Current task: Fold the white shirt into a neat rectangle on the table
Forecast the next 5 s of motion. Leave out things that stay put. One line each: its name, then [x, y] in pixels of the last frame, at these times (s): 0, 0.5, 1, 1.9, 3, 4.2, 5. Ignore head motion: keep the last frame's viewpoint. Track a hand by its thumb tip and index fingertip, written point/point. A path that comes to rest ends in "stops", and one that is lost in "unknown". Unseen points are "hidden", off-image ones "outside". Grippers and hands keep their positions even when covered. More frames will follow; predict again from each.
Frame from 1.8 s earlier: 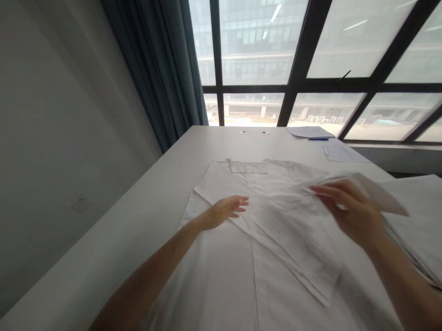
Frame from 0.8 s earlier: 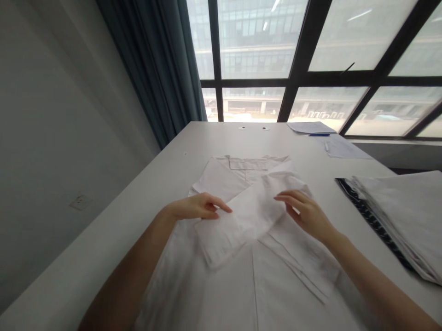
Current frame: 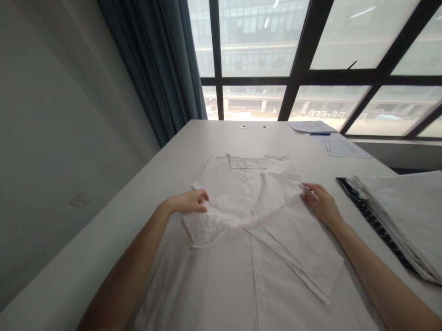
left hand: [205, 211]/[207, 202] [210, 207]/[210, 200] [208, 216]/[208, 210] [211, 219]/[218, 212] [217, 243]/[223, 233] [223, 257]/[228, 260] [235, 252]/[237, 257]
right hand: [305, 194]/[301, 186] [308, 192]/[304, 190] [310, 196]/[301, 190] [228, 238]/[226, 237] [276, 213]/[269, 214] [303, 197]/[299, 196] [314, 191]/[311, 192]

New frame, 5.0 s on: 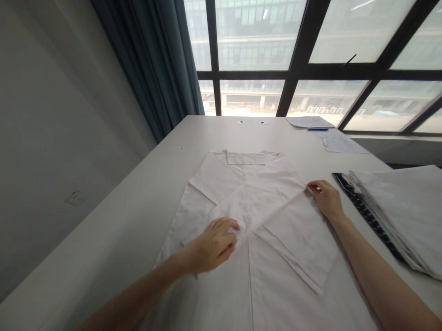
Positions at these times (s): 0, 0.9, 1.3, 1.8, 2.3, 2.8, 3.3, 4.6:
white shirt: [249, 239] [249, 239] [249, 240] [249, 240] [249, 240] [249, 236] [249, 230] [250, 230]
left hand: [231, 247]/[233, 251] [211, 215]/[210, 211] [203, 215]/[200, 220] [207, 216]/[207, 214] [232, 249]/[246, 235] [247, 238]/[257, 224] [248, 247]/[260, 232] [242, 231]/[248, 211]
right hand: [310, 186]/[307, 187] [306, 189]/[300, 188] [305, 188]/[300, 188] [301, 190]/[297, 185] [294, 194]/[290, 183] [278, 185]/[275, 176] [277, 165]/[279, 159] [270, 163]/[276, 157]

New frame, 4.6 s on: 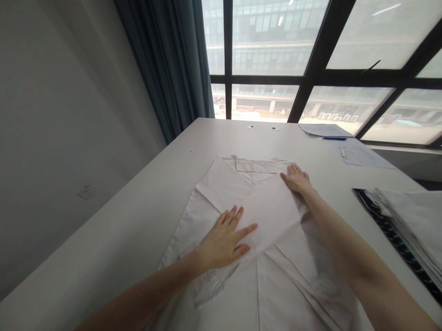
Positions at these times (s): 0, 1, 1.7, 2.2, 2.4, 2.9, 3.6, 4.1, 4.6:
white shirt: [257, 245] [258, 247] [257, 251] [257, 253] [257, 256] [258, 259] [257, 252] stops
right hand: [282, 173]/[288, 166] [271, 200]/[268, 187] [291, 195]/[292, 182] [291, 194]/[292, 182] [293, 191]/[294, 181] [263, 230]/[256, 212] [278, 211]/[274, 195] [270, 227]/[264, 211] [281, 223]/[276, 205]

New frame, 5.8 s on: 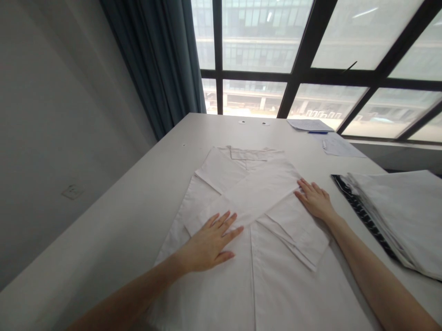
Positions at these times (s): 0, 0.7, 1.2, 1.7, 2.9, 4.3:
left hand: [232, 254]/[243, 230] [217, 220]/[221, 205] [207, 208]/[204, 209] [212, 210]/[210, 208] [201, 216]/[195, 220] [210, 242]/[224, 222]
right hand: [296, 192]/[298, 181] [291, 195]/[289, 183] [252, 211]/[243, 203] [231, 189]/[231, 191] [261, 174]/[260, 167] [270, 194]/[267, 185]

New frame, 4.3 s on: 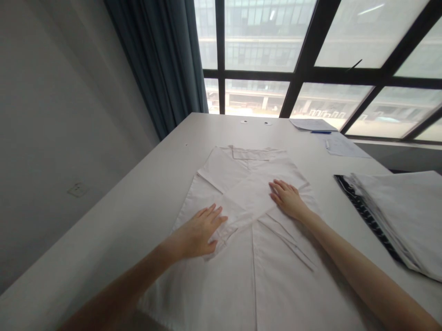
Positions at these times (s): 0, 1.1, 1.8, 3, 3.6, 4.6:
right hand: [272, 194]/[270, 184] [239, 237]/[232, 235] [243, 231]/[235, 216] [273, 203]/[266, 191] [266, 208]/[255, 198] [266, 204]/[256, 194]

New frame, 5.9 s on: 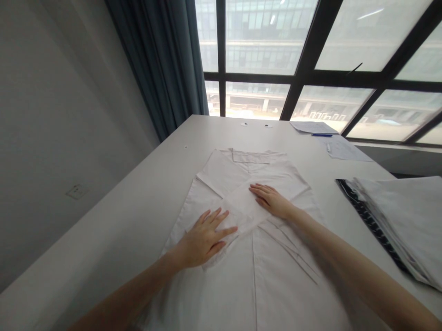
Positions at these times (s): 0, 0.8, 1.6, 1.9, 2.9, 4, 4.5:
left hand: [223, 240]/[236, 229] [222, 243]/[237, 232] [223, 241]/[235, 226] [224, 244]/[237, 230] [222, 298]/[240, 257] [212, 163]/[210, 157] [219, 155]/[216, 153]
right hand: [257, 198]/[249, 189] [276, 173]/[276, 166] [287, 167]/[289, 159] [292, 176]/[289, 170] [305, 281]/[290, 258] [292, 170]/[297, 163] [290, 162]/[291, 162]

